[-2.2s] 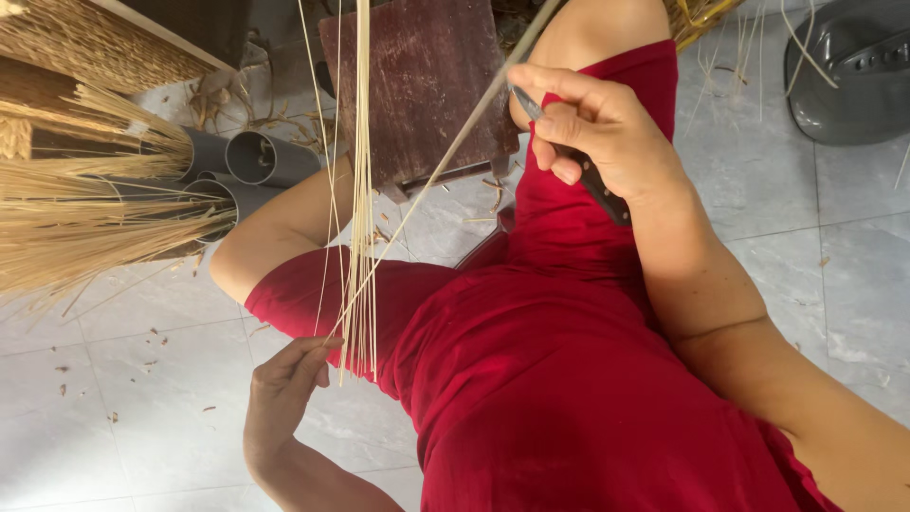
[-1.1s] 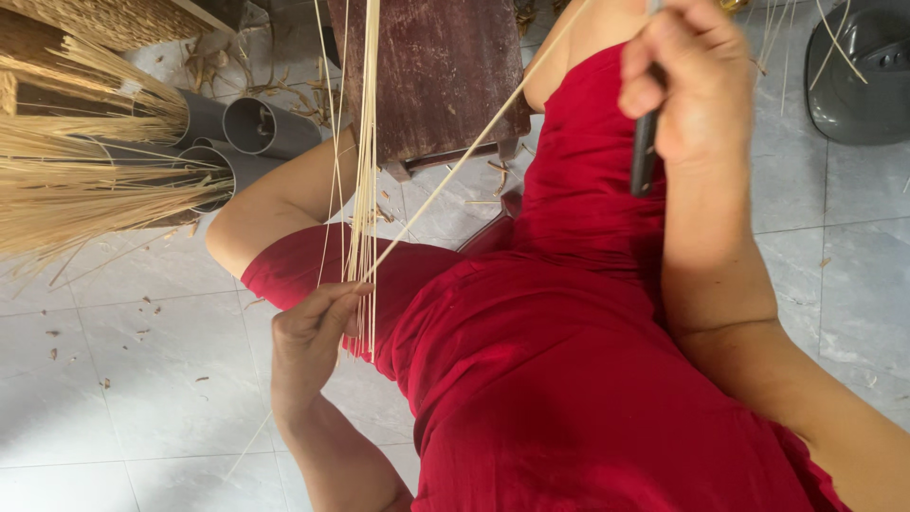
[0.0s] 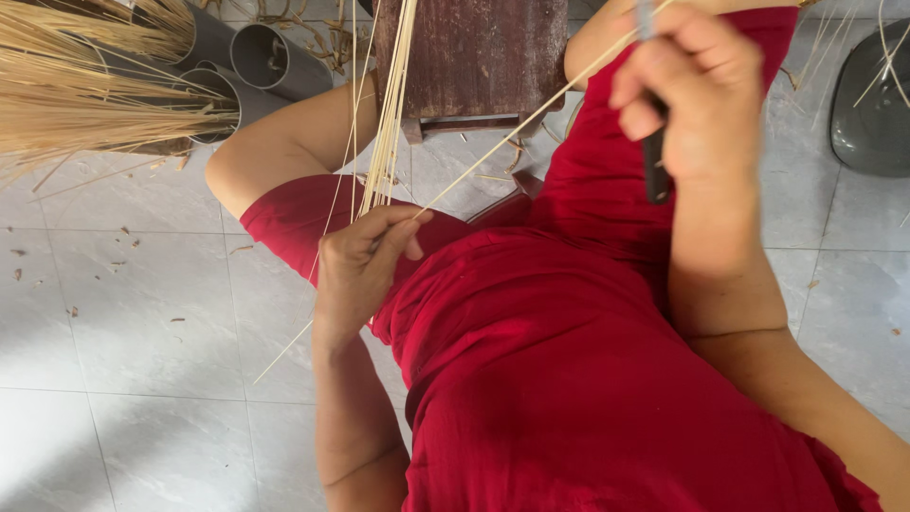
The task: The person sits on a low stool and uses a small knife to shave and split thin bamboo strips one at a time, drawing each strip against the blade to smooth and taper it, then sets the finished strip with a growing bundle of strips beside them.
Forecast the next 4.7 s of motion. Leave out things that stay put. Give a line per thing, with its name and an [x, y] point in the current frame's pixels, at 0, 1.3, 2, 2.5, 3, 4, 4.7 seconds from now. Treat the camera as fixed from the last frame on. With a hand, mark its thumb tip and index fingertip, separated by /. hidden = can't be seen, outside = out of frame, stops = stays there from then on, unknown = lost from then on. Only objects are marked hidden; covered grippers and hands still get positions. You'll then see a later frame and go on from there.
small black-handled knife: [653, 102] [608, 155] [562, 187] [665, 115] [658, 130] [713, 91] [722, 68]
thin bamboo strip: [462, 176] [466, 204] [524, 163] [565, 137] [604, 114] [661, 78] [667, 63]
left hand: [410, 219]/[421, 210] [400, 261]/[409, 253] [480, 219]/[487, 209] [513, 191]/[518, 184] [551, 171]/[553, 162] [614, 137]/[615, 133] [614, 127]/[621, 131]
right hand: [648, 44]/[632, 41] [602, 103]/[588, 104] [547, 171]/[526, 154] [650, 73]/[637, 60] [637, 104]/[618, 90] [700, 56]/[681, 48] [701, 36]/[686, 32]

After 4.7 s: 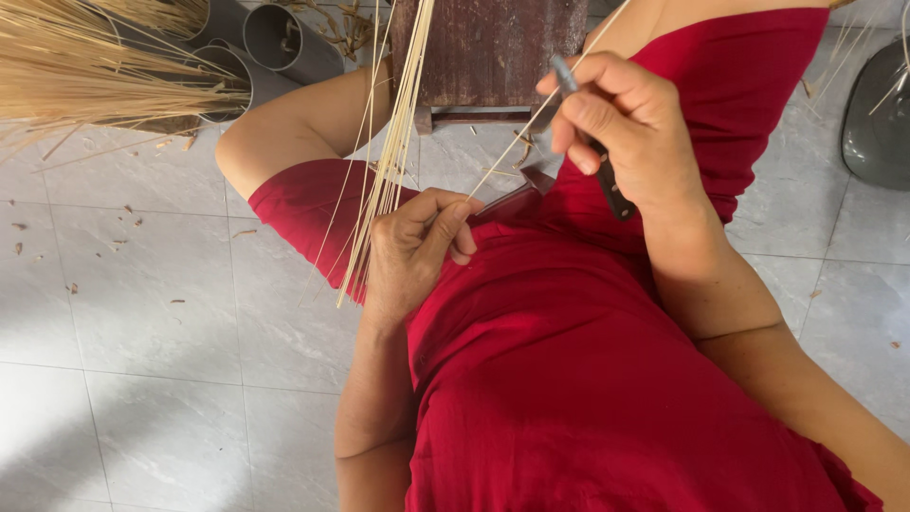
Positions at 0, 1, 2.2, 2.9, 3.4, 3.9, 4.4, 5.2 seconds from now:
small black-handled knife: [591, 141] [533, 147] [519, 116] [492, 97] [484, 93] [499, 77] [471, 106] [531, 13]
thin bamboo strip: [525, 129] [481, 114] [448, 101] [423, 79] [426, 54] [439, 41] [440, 32] [436, 14]
left hand: [464, 202]/[479, 206] [427, 182]/[440, 186] [380, 182]/[393, 185] [357, 159]/[373, 161] [388, 113]/[360, 79] [326, 80]/[320, 81] [395, 87]/[403, 81] [365, 97]/[375, 100]
right hand: [565, 99]/[546, 93] [504, 113]/[485, 102] [496, 78]/[480, 63] [471, 52]/[455, 32] [458, 53]/[443, 34] [475, 36]/[461, 13] [444, 77]/[425, 57] outside

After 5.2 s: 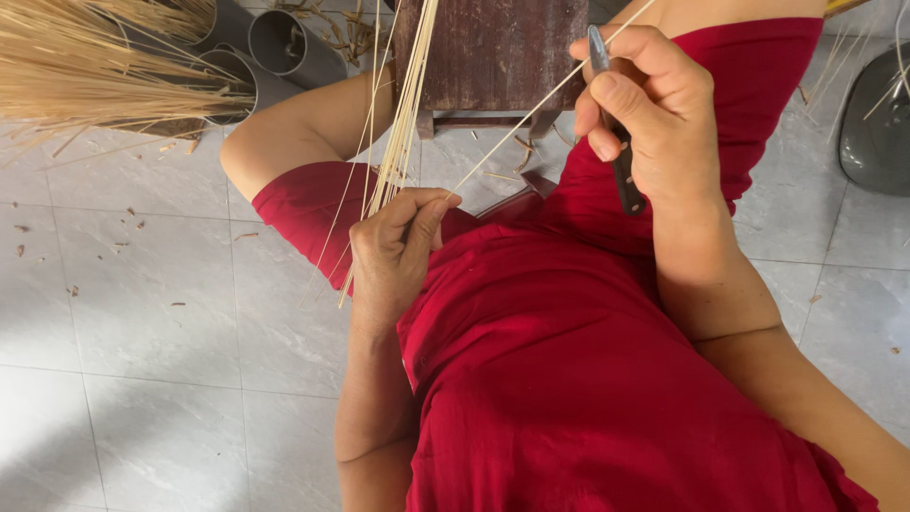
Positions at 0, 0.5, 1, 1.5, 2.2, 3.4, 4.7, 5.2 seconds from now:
small black-handled knife: [616, 125] [596, 126] [584, 116] [512, 162] [551, 112] [526, 120] [489, 151] [490, 147]
thin bamboo strip: [520, 124] [499, 126] [469, 135] [454, 132] [442, 134] [411, 147] [409, 139] [398, 147]
left hand: [444, 198]/[452, 198] [427, 196]/[435, 196] [405, 192]/[414, 192] [425, 168]/[435, 167] [406, 176]/[414, 177] [394, 168]/[401, 167] [396, 151]/[404, 149] [389, 159]/[395, 157]
right hand: [602, 78]/[586, 60] [579, 76]/[562, 67] [567, 61]/[549, 41] [485, 134]/[463, 114] [530, 61]/[512, 47] [501, 72]/[484, 53] [456, 116]/[432, 101] [460, 107]/[438, 91]

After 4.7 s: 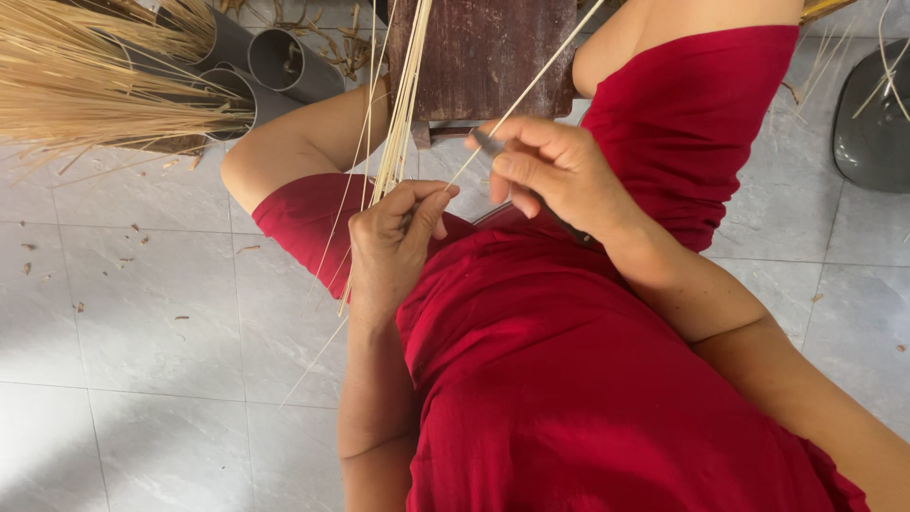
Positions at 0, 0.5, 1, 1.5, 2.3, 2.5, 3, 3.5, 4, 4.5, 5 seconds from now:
small black-handled knife: [533, 191] [534, 186] [542, 176] [574, 134] [542, 155] [654, 88] [698, 65] [674, 35] [652, 10] [669, 3] [670, 15]
thin bamboo strip: [454, 181] [444, 188] [441, 195] [440, 192] [435, 191] [450, 170] [381, 115] [474, 56] [485, 34] [496, 14] [496, 14]
thin bamboo strip: [371, 78] [371, 78] [371, 78] [371, 78] [371, 78] [371, 78] [371, 78] [371, 78] [371, 78] [371, 78] outside
left hand: [442, 192]/[449, 189] [434, 200]/[438, 196] [431, 204]/[438, 195] [430, 198]/[436, 196] [427, 199]/[432, 198] [394, 220]/[404, 215] [363, 157]/[375, 148] outside unknown
right hand: [501, 158]/[477, 143] [505, 150]/[482, 133] [510, 133]/[487, 124] [552, 87]/[531, 67] [522, 108]/[496, 94] outside outside outside outside outside outside

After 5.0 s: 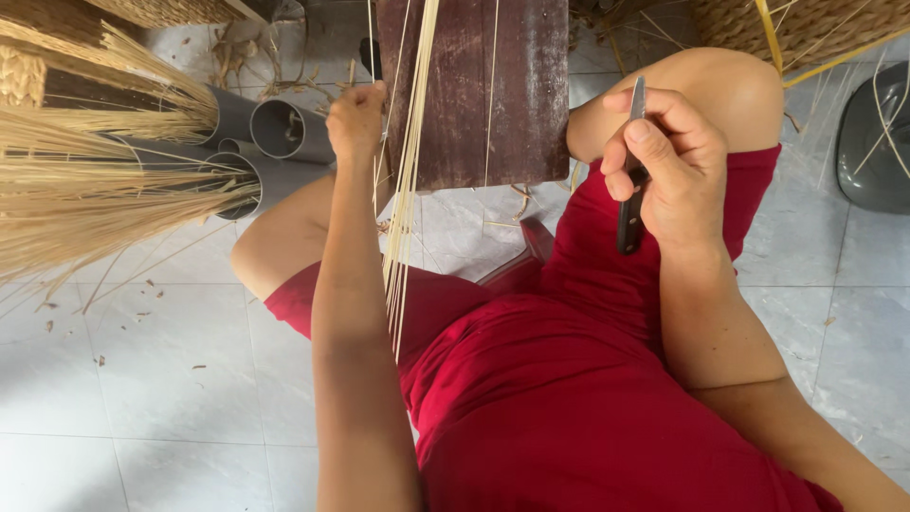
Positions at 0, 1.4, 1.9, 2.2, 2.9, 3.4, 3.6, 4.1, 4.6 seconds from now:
small black-handled knife: [633, 171] [591, 244] [543, 274] [572, 244] [637, 223] [735, 197] [610, 282] [670, 226] [635, 258]
thin bamboo strip: [375, 107] [432, 218] [485, 265] [494, 260] [519, 269] [446, 274] [474, 286] [507, 296] [476, 269]
left hand: [384, 78]/[372, 86] [439, 166]/[476, 170] [461, 283]/[482, 279] [449, 276]/[465, 280] [438, 300]/[456, 299] [406, 310]/[422, 308] [449, 294]/[463, 291] [431, 318]/[446, 317] [427, 306]/[443, 306]
right hand: [637, 121]/[617, 106] [577, 199]/[550, 161] [511, 233]/[487, 215] [548, 203]/[523, 185] [619, 172]/[595, 149] [751, 122]/[737, 97] [592, 229]/[565, 190] [664, 173]/[642, 162] [628, 210]/[607, 162]

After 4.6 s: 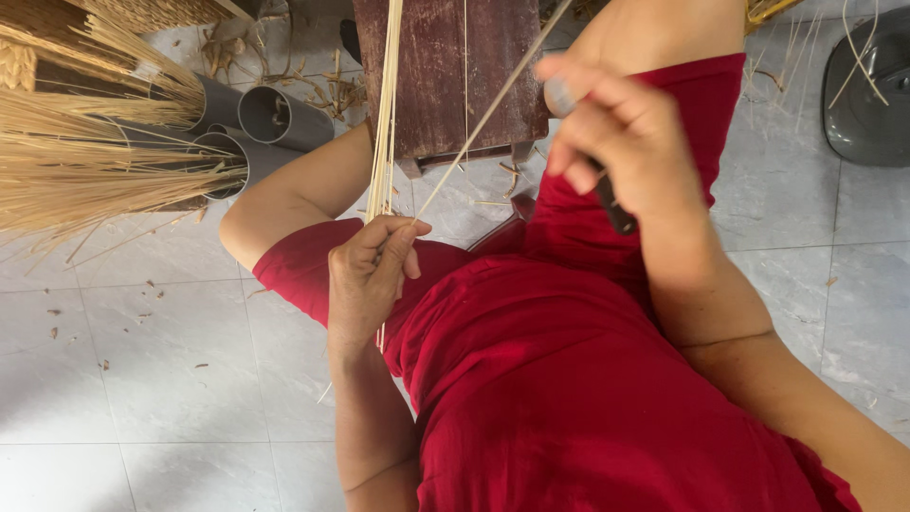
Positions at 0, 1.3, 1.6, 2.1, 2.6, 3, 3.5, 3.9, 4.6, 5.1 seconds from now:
small black-handled knife: [591, 161] [549, 144] [601, 111] [538, 199] [522, 208] [521, 208] [521, 197] [515, 205] [518, 196] [509, 195]
thin bamboo strip: [446, 176] [444, 206] [439, 209] [455, 202] [447, 204] [454, 197] [454, 184] [449, 187] [442, 178] [416, 157]
left hand: [409, 228]/[425, 230] [416, 234]/[427, 235] [412, 237]/[423, 237] [443, 223]/[456, 211] [438, 217]/[452, 212] [445, 211]/[459, 205] [445, 205]/[457, 194] [434, 211]/[445, 207] [434, 199]/[447, 195] [411, 180]/[427, 173]
right hand: [580, 113]/[558, 72] [541, 138]/[526, 74] [589, 88]/[581, 51] [514, 161]/[488, 136] [497, 174]/[474, 157] [500, 165]/[477, 151] [505, 154]/[481, 138] [488, 166]/[466, 150] [486, 165]/[462, 137] [482, 176]/[461, 157]

